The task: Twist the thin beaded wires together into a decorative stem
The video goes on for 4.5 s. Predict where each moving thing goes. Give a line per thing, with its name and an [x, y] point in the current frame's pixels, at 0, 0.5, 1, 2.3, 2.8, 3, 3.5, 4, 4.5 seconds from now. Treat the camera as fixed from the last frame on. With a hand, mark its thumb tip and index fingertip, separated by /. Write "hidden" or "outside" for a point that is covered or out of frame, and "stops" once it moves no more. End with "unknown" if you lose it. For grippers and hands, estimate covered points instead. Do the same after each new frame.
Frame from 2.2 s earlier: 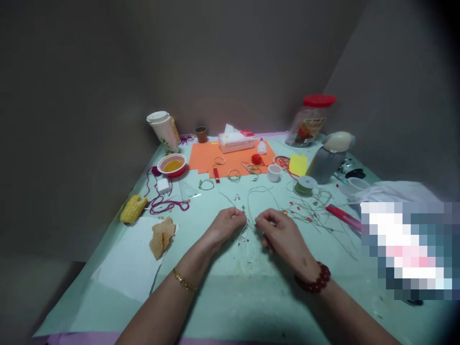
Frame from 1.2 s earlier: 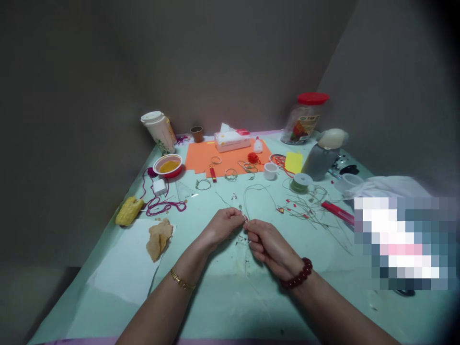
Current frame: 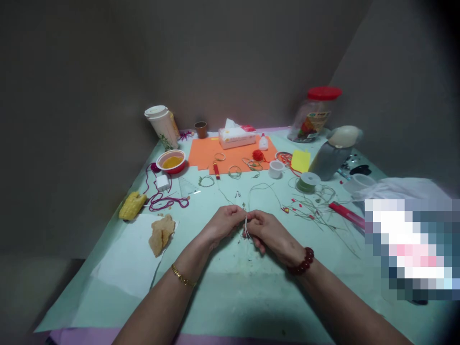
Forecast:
left hand: [251, 212]/[246, 221] [252, 222]/[244, 226] [246, 224]/[241, 227] [248, 219]/[244, 222] stops
right hand: [246, 226]/[245, 226] [254, 223]/[255, 231] [253, 219]/[251, 225] [250, 219]/[252, 224] [250, 219]/[252, 225] [249, 219]/[252, 225] [254, 219]/[256, 225] [253, 235]/[255, 242] [256, 244]/[256, 254]

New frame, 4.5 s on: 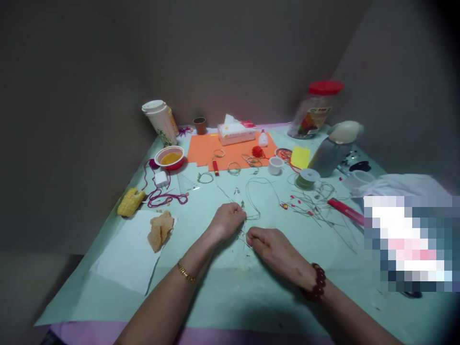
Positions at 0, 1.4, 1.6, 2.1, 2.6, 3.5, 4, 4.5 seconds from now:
thin green beaded wire strand: [246, 218] [247, 219] [246, 217] [245, 218] [245, 218] [242, 218] [244, 221] [247, 233]
left hand: [246, 216]/[241, 219] [248, 220]/[242, 223] [248, 219]/[241, 222] [243, 220]/[240, 223] [243, 218]/[240, 223] [238, 217]/[237, 224] [239, 226]/[237, 233] [253, 219]/[246, 225]
right hand: [254, 239]/[255, 250] [267, 232]/[259, 233] [252, 217]/[246, 217] [251, 219]/[249, 224] [250, 219]/[250, 224] [250, 218]/[248, 225] [271, 237]/[270, 247] [250, 260]/[251, 272]

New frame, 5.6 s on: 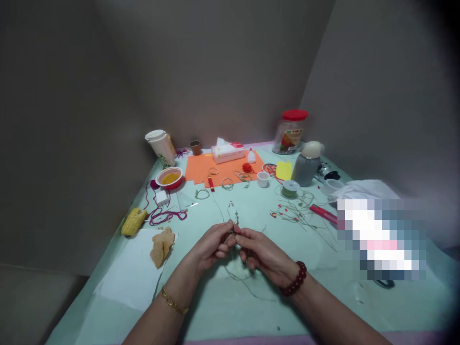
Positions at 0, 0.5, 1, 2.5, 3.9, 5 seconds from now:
left hand: [236, 221]/[239, 234] [236, 224]/[237, 238] [233, 221]/[253, 233] [237, 226]/[249, 235] [251, 229]/[249, 240] [211, 221]/[208, 227]
right hand: [233, 237]/[231, 237] [234, 240]/[232, 235] [233, 238]/[236, 243] [238, 247]/[242, 255] [247, 238]/[244, 226] [247, 242]/[254, 249]

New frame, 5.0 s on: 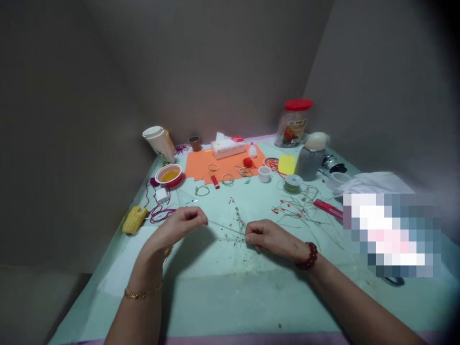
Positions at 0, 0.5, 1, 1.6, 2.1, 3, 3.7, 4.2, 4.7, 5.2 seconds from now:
left hand: [209, 219]/[207, 224] [240, 225]/[238, 248] [237, 229]/[233, 234] [239, 229]/[234, 232] [241, 228]/[236, 232] [240, 226]/[234, 230] [239, 223]/[235, 228] [240, 223]/[235, 229] [239, 221]/[236, 228] [236, 224]/[234, 229]
right hand: [247, 240]/[254, 247] [246, 240]/[252, 247] [246, 235]/[250, 245] [248, 233]/[248, 240] [244, 224]/[244, 233] [244, 224]/[243, 229] [241, 232]/[238, 241] [238, 236]/[244, 241] [240, 237]/[238, 243] [239, 241]/[242, 243]

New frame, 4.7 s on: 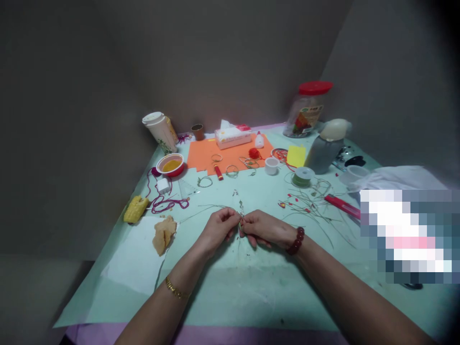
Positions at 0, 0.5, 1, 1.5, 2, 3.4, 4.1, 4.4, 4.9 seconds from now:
left hand: [243, 215]/[240, 222] [240, 218]/[238, 223] [244, 218]/[238, 218] [236, 217]/[232, 213] [233, 215]/[227, 211] [236, 212]/[230, 209] [234, 213]/[233, 208] [238, 214]/[233, 209] [240, 216]/[235, 210]
right hand: [244, 231]/[242, 237] [243, 235]/[246, 237] [237, 232]/[240, 234] [243, 230]/[242, 227] [242, 223]/[242, 223] [241, 219]/[236, 221] [242, 215]/[238, 218] stops

